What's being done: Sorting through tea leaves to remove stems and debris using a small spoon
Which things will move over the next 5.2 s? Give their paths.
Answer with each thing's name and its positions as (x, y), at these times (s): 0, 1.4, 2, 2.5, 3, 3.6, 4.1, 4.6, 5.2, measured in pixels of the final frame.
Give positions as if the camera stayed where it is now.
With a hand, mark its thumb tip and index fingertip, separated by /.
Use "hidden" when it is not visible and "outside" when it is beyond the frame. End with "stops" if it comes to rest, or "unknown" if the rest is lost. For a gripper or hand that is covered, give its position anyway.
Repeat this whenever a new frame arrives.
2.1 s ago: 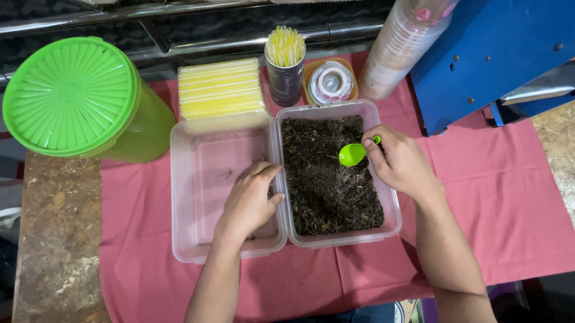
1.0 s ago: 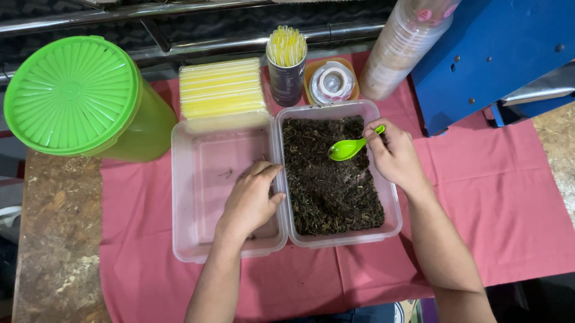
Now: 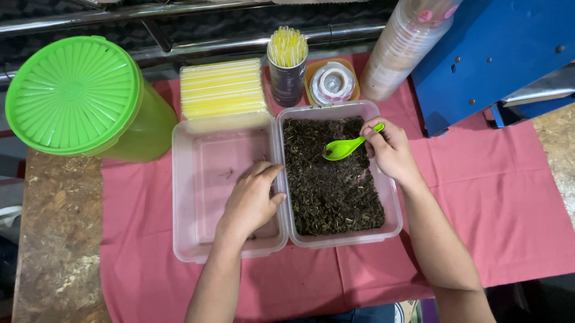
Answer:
small green plastic spoon: (349, 146) (323, 174) (323, 171) (324, 146) (323, 151) (339, 162) (333, 163) (324, 172) (324, 170)
left hand: (281, 197)/(282, 166) (300, 182)/(294, 185) (301, 176)/(300, 176) (299, 174)/(299, 174) (298, 175)/(299, 173) (295, 172)/(297, 171) (292, 171)/(296, 168) (288, 171)/(291, 166) (255, 162)/(256, 162)
right hand: (367, 130)/(360, 136) (337, 158)/(332, 165) (336, 155)/(332, 164) (341, 171)/(337, 157) (339, 171)/(335, 161) (354, 144)/(344, 150) (347, 154)/(339, 152) (328, 169)/(322, 164) (328, 165)/(324, 160)

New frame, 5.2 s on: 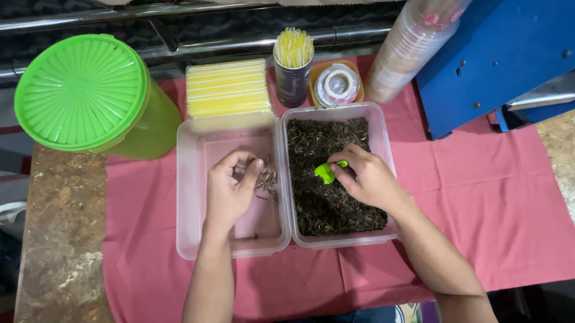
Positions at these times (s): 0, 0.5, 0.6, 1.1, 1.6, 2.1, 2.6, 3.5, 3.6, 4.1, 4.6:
small green plastic spoon: (329, 170) (339, 156) (342, 152) (344, 149) (339, 155) (330, 163) (331, 166) (356, 156) (353, 151) (347, 155) (343, 165)
left hand: (261, 161)/(261, 162) (257, 174)/(252, 175) (258, 176)/(253, 178) (253, 172)/(256, 172) (292, 185)/(288, 165) (296, 189)/(291, 167) (295, 187)/(291, 166) (294, 188)/(292, 168) stops
right hand: (333, 166)/(328, 161) (349, 153)/(342, 149) (352, 147)/(345, 145) (354, 144)/(347, 142) (345, 158)/(344, 153) (338, 159)/(333, 157) (340, 158)/(334, 155) (363, 145)/(361, 148) (362, 144)/(359, 146) (355, 150)/(348, 148) (352, 153)/(346, 154)

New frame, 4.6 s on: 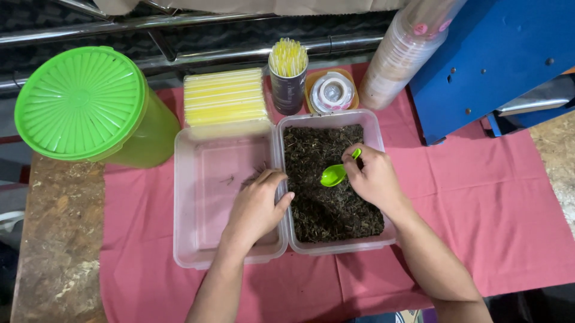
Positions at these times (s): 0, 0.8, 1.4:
left hand: (290, 194)/(288, 178) (292, 192)/(290, 177) (299, 183)/(298, 184)

